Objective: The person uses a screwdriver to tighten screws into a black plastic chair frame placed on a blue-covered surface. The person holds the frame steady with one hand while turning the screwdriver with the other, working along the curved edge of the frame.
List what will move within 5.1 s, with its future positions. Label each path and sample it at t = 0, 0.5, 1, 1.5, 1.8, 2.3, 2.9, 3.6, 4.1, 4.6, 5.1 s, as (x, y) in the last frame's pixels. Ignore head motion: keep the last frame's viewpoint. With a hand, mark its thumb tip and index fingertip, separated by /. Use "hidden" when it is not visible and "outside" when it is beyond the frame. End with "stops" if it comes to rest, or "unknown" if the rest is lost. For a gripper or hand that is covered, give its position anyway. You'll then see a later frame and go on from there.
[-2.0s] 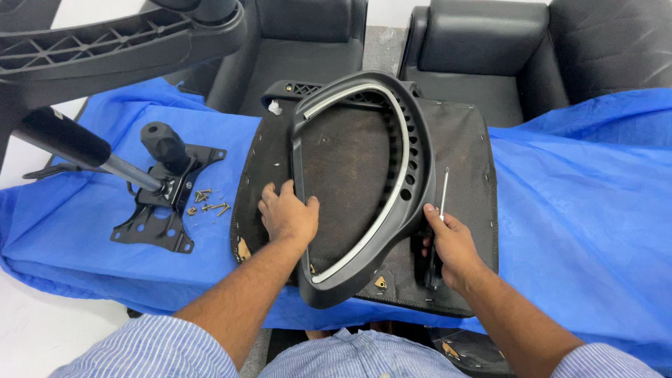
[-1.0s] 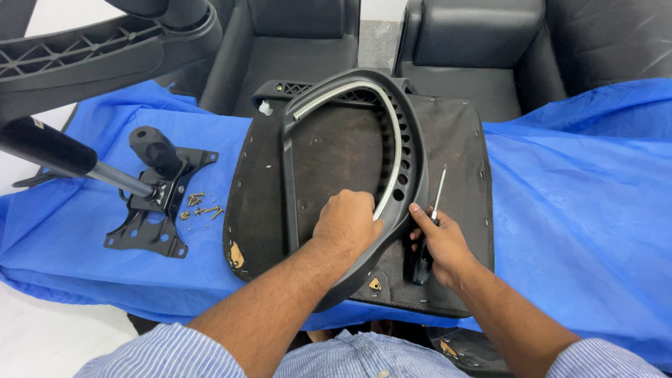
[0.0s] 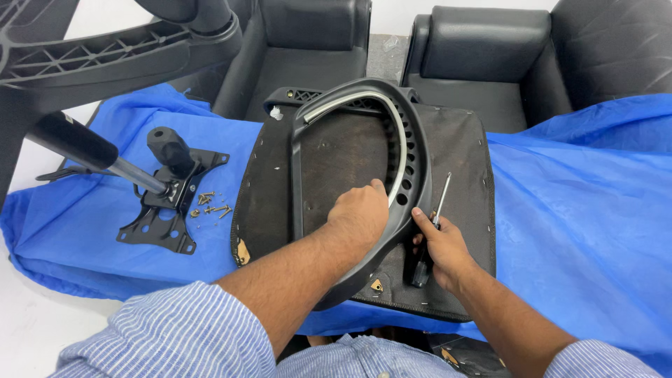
left hand: (370, 216)/(367, 206) (384, 221)/(374, 219) (382, 217)/(370, 209) (384, 223)/(366, 222) (366, 256)/(350, 244) (347, 260)/(341, 248) (348, 249)/(341, 245) (362, 235)/(360, 233) (372, 234)/(357, 232) (369, 250)/(358, 248) (374, 251)/(360, 243)

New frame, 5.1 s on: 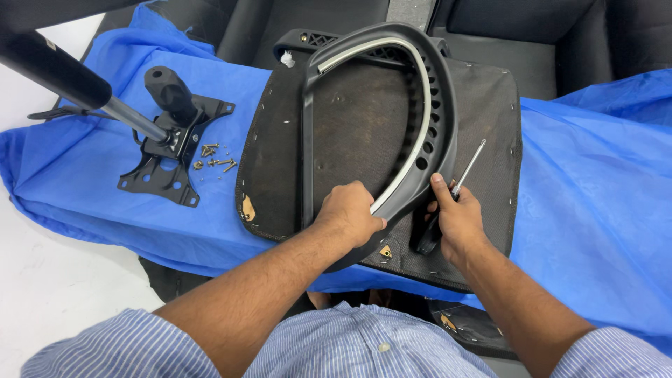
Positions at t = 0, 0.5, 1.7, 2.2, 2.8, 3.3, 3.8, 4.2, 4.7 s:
black plastic armrest frame with silver trim: (430, 149) (436, 132) stops
black-handled screwdriver: (453, 195) (462, 175) (464, 175) (463, 175) (465, 177) (464, 177) (465, 178) (463, 175) (460, 176)
left hand: (385, 224)/(370, 215) (363, 230)/(353, 225) (349, 237)/(347, 226) (356, 244)/(340, 234) (358, 260)/(352, 232) (372, 239)/(355, 243) (379, 229)/(367, 224) (372, 252)/(370, 234) (367, 223)/(356, 204)
right hand: (436, 176)/(432, 191) (445, 154)/(444, 172) (446, 157)/(444, 174) (447, 156)/(446, 174) (449, 158)/(446, 174) (448, 157)/(446, 175) (448, 158)/(447, 177) (446, 158)/(445, 176) (442, 156)/(440, 173)

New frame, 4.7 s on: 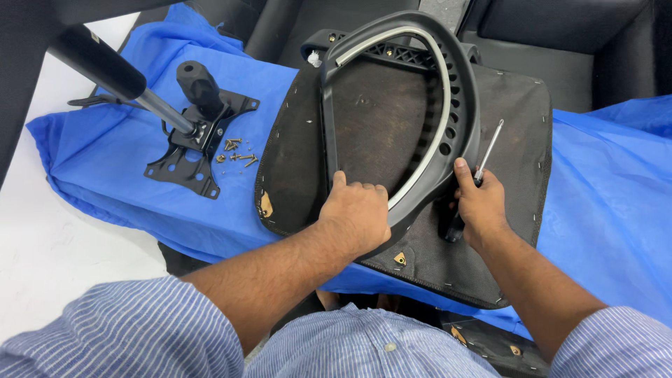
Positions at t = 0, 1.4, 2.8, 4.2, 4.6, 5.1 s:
black plastic armrest frame with silver trim: (453, 135) (388, 87) (401, 89) (395, 93) (404, 88) (407, 88)
black-handled screwdriver: (476, 181) (550, 100) (408, 166) (363, 155) (346, 140) (340, 134)
left hand: (379, 223)/(369, 203) (338, 105)/(375, 143) (315, 188)/(300, 165) (341, 210)/(332, 198) (340, 214)/(327, 197) (344, 221)/(331, 194)
right hand: (458, 160)/(456, 177) (553, 67)/(524, 96) (414, 181)/(412, 153) (364, 155)/(381, 133) (339, 138)/(357, 116) (337, 126)/(349, 104)

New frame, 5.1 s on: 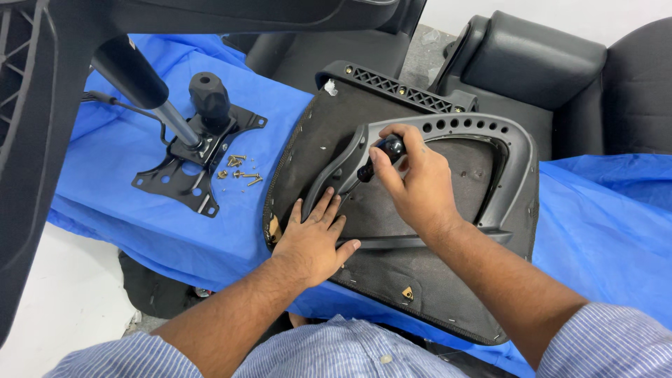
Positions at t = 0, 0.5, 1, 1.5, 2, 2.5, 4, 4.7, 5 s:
black plastic armrest frame with silver trim: (426, 126) (426, 126) (434, 125) (426, 125) (433, 126) (430, 121) (450, 162) (438, 175) (437, 172)
black-handled screwdriver: (375, 163) (374, 164) (371, 163) (364, 164) (368, 162) (374, 162) (384, 178) (384, 183) (375, 180)
left hand: (356, 245)/(340, 217) (356, 245)/(340, 218) (356, 244)/(339, 216) (356, 245)/(340, 216) (355, 245)/(338, 215) (340, 261)/(345, 234) (334, 268)/(343, 253) (329, 268)/(338, 251) (329, 268)/(336, 250)
right hand: (373, 155)/(386, 136) (374, 150)/(384, 148) (372, 151)/(387, 137) (358, 163)/(359, 142) (367, 157)/(371, 134) (382, 159)/(379, 141) (380, 170)/(389, 156) (393, 175)/(394, 161) (380, 177)/(383, 162)

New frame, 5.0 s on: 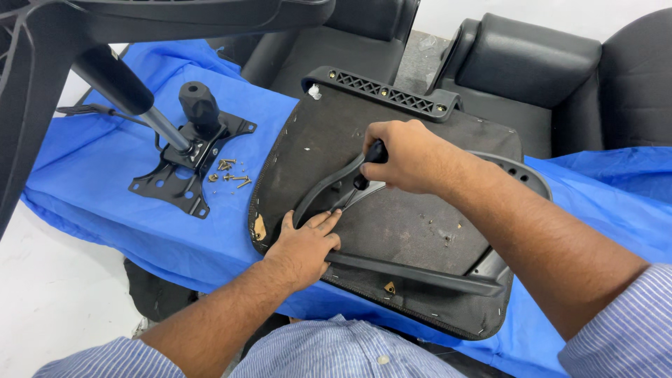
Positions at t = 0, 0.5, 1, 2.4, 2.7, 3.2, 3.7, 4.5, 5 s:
left hand: (324, 267)/(332, 249) (326, 268)/(332, 253) (326, 271)/(332, 253) (327, 272)/(339, 227) (325, 273)/(334, 226) unknown
right hand: (368, 173)/(372, 158) (379, 188)/(370, 176) (367, 187)/(364, 174) (364, 174)/(373, 159) (369, 182)/(373, 166) (365, 174)/(367, 157) (364, 179)/(369, 161) (362, 183)/(368, 173) (362, 163)/(376, 155)

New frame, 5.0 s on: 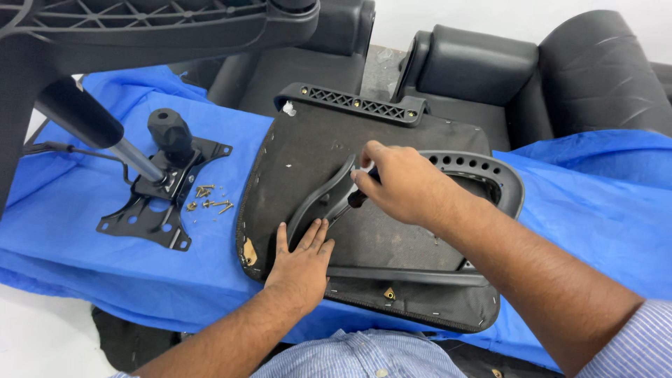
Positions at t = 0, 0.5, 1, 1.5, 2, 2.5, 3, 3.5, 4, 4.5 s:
right hand: (356, 176)/(368, 168) (362, 196)/(366, 181) (362, 196)/(366, 188) (357, 192)/(354, 172) (371, 179)/(380, 146) (354, 176)/(344, 152) (353, 167)/(339, 155) (384, 165)/(361, 160) (385, 168)/(376, 154) (367, 188)/(368, 150)

